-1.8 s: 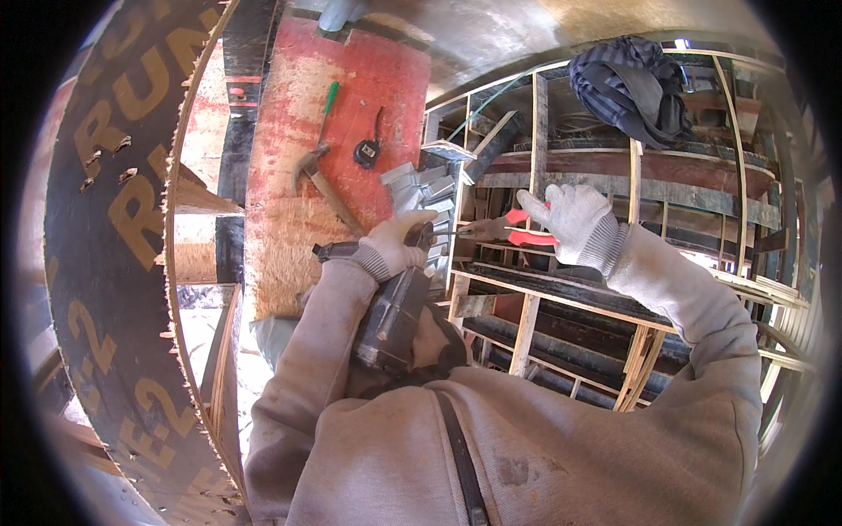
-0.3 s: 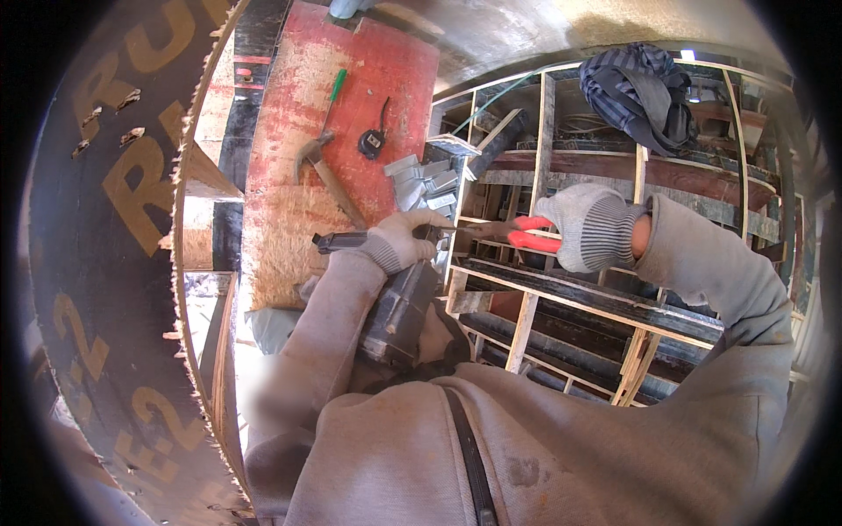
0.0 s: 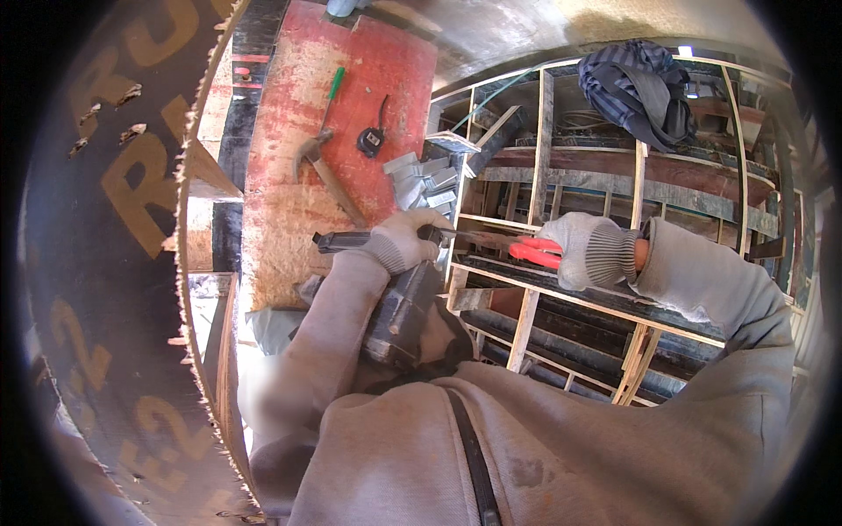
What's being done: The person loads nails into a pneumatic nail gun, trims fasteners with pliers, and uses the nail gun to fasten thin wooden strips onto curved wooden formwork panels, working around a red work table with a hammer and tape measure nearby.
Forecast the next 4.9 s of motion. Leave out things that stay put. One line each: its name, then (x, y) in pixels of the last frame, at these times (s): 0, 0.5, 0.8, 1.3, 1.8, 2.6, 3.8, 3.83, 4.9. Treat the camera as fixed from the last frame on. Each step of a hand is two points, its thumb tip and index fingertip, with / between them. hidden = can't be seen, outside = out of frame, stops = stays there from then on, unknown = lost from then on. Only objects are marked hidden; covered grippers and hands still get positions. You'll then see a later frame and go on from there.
red-handled pliers: (513, 246) (531, 238) (516, 240) (514, 241) (510, 246) (517, 244) (520, 241) (520, 241) (537, 189)
left hand: (433, 252)/(446, 231) (431, 222)/(443, 212) (427, 212)/(444, 222) (428, 206)/(447, 218) (429, 209)/(443, 233) (432, 211)/(450, 220) (432, 210)/(447, 211) (432, 210)/(448, 211) (436, 232)/(439, 205)
right hand: (561, 270)/(557, 254) (577, 265)/(558, 215) (574, 263)/(541, 208) (573, 259)/(539, 206) (565, 265)/(543, 218) (574, 269)/(556, 228) (573, 262)/(545, 208) (573, 263)/(545, 208) (580, 217)/(555, 177)

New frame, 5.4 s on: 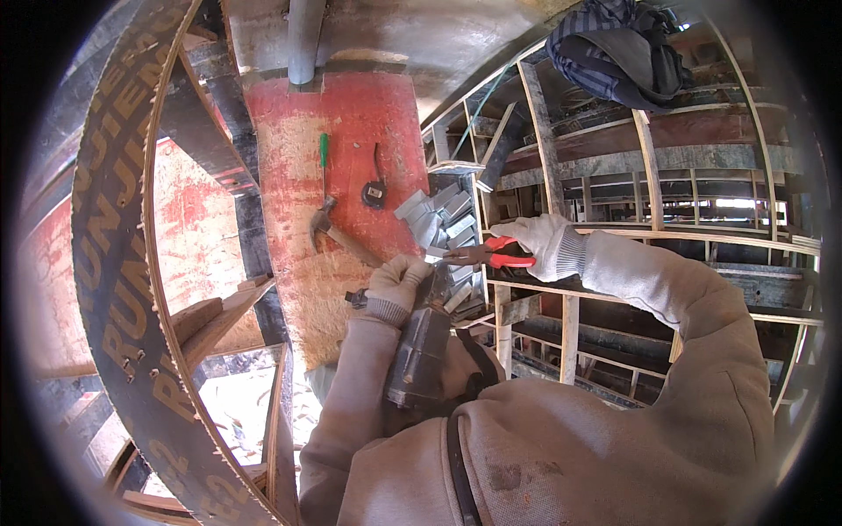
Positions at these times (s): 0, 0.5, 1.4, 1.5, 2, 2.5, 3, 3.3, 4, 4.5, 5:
black pneumatic nail gun: (420, 342) (417, 344) (420, 343) (411, 344) (455, 314) (372, 299) (364, 316) (358, 318) (365, 314) stops
red-handled pliers: (488, 252) (401, 226) (388, 230) stops
silver nail strip: hidden hidden hidden hidden hidden hidden (439, 235) (384, 357) (351, 349) (331, 344) (329, 342)
left hand: (420, 264)/(425, 267) (392, 265)/(394, 269) (434, 349)/(393, 300) (429, 344)/(394, 298) (404, 308)/(374, 284) (359, 386)/(354, 390) (362, 396)/(366, 396) (355, 400)/(361, 399) (334, 396)/(348, 387) (340, 390)/(356, 386) (341, 393)/(358, 391)
right hand: (531, 265)/(499, 229) (410, 245)/(417, 230) (432, 255)/(430, 255) (412, 301)/(405, 303) (428, 325)/(427, 331) (384, 307)/(389, 313) (436, 257)/(438, 251) (381, 343)/(381, 331) (373, 391)/(371, 375) (386, 344)/(390, 341) (415, 255)/(438, 246)

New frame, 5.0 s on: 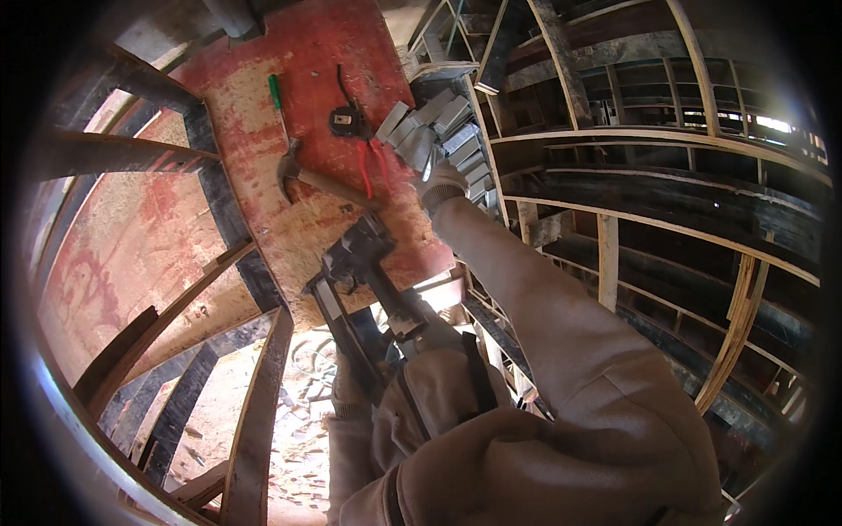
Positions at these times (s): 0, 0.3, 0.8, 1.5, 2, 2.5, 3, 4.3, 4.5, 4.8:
black pneumatic nail gun: (360, 259) (359, 257) (358, 259) (360, 267) (359, 271) (357, 273) (355, 276) (359, 280) (368, 273) (390, 295)
silver nail strip: (328, 299) (326, 299) (328, 298) (329, 302) (329, 305) (330, 308) (330, 310) (329, 307) (330, 300) (336, 315)
silver nail strip: hidden hidden hidden hidden (436, 175) (464, 182) (368, 345) (346, 333) (342, 335) (342, 359)
left hand: (346, 353)/(366, 346) (346, 349)/(367, 342) (346, 351)/(369, 345) (345, 355)/(370, 348) (344, 361)/(373, 355) (346, 363)/(362, 346) (392, 377)/(369, 363) (368, 365)/(342, 362) (358, 379)/(331, 364) (351, 407)/(327, 387)
right hand: (414, 182)/(441, 167) (430, 182)/(441, 177) (415, 187)/(434, 179) (443, 183)/(452, 184) (435, 191)/(447, 186) (460, 174)/(467, 179) (374, 347)/(374, 331) (361, 262)/(368, 278) (369, 269)/(379, 282) (385, 291)/(385, 303)

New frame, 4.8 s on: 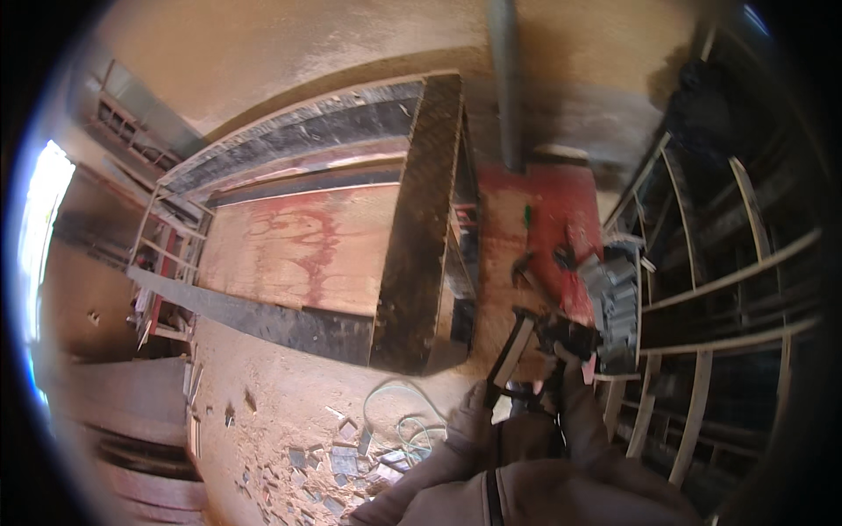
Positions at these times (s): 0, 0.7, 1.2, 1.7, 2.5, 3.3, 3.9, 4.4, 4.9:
black pneumatic nail gun: (559, 338) (518, 405) (543, 422) (561, 380) (537, 379) (570, 375) (482, 444) (444, 426) (463, 489)
silver nail strip: (522, 337) (478, 392) (495, 392) (495, 359) (490, 373) (535, 355) (458, 402) (417, 364) (439, 413)
silver nail strip: (507, 368) (451, 425) (453, 429) (474, 409) (484, 414) (504, 388) (418, 416) (378, 382) (396, 418)
left hand: (488, 405)/(484, 381) (423, 460)/(417, 431) (451, 445)/(431, 423) (288, 298)/(288, 274) (264, 254)/(261, 283) (286, 251)/(289, 272) (336, 241)/(336, 257) (346, 235)/(344, 234) (337, 277)/(344, 254)
right hand: (555, 339)/(551, 348) (524, 402)/(517, 415) (519, 439)/(516, 452) (528, 418)/(534, 433) (520, 412)/(532, 424) (549, 391)/(550, 408) (456, 454)/(447, 461) (429, 433)/(414, 426) (437, 489)/(425, 478)

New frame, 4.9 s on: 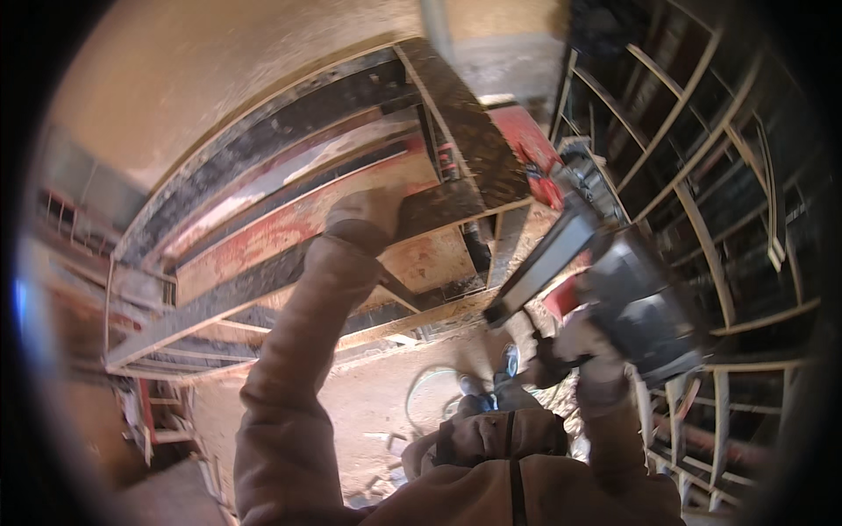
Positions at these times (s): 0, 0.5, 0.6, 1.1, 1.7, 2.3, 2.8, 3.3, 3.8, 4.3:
black pneumatic nail gun: (625, 296) (499, 11) (432, 32) (365, 134) (363, 173) (352, 168) (352, 153) (359, 155) (231, 143) (201, 208)
silver nail strip: (563, 243) (453, 87) (408, 139) (403, 216) (405, 242) (396, 235) (397, 221) (402, 226) (268, 216) (254, 259)
silver nail strip: (524, 284) (514, 169) (480, 182) (451, 194) (438, 220) (429, 214) (434, 197) (435, 204) (322, 207) (280, 253)
left hand: (390, 200)/(388, 181) (368, 314)/(406, 271) (369, 317)/(401, 266) (378, 316)/(385, 246) (384, 300)/(386, 249) (384, 323)/(392, 249) (385, 326)/(399, 248) (393, 317)/(405, 256) (282, 373)/(292, 322) (250, 342)/(251, 296)
right hand: (605, 318)/(584, 327) (606, 28)/(623, 82) (527, 33)/(551, 63) (450, 134)/(456, 118) (424, 180)/(427, 175) (408, 171)/(412, 172) (381, 145)/(405, 154) (393, 140)/(418, 150) (285, 133)/(314, 111) (220, 207)/(243, 202)

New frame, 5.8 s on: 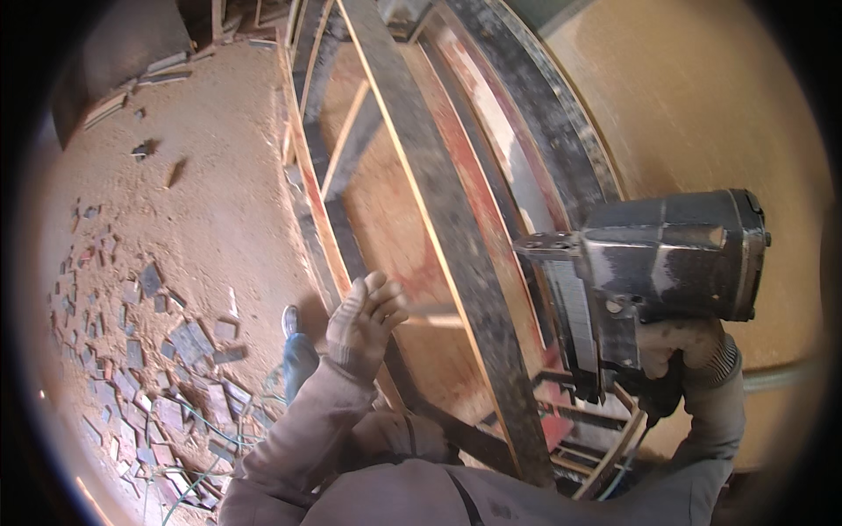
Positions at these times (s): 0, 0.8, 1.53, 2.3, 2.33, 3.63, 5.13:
black pneumatic nail gun: (654, 263) (540, 57) (522, 64) (526, 63) (524, 64) outside outside
silver nail strip: (568, 289) (509, 188) (451, 112) (459, 106) (457, 105) (395, 2) outside
silver nail strip: (584, 342) (537, 234) (480, 137) (489, 129) (486, 128) (406, 5) outside
left hand: (353, 280)/(385, 273) (369, 94)/(426, 99) (363, 86)/(418, 93) (337, 94)/(416, 106) (336, 94)/(414, 104) (334, 0)/(374, 4) outside/(330, 9)
right hand: (651, 319)/(645, 338) (549, 94)/(574, 121) (526, 107)/(555, 127) (533, 104)/(532, 122) (533, 105)/(531, 122) outside outside

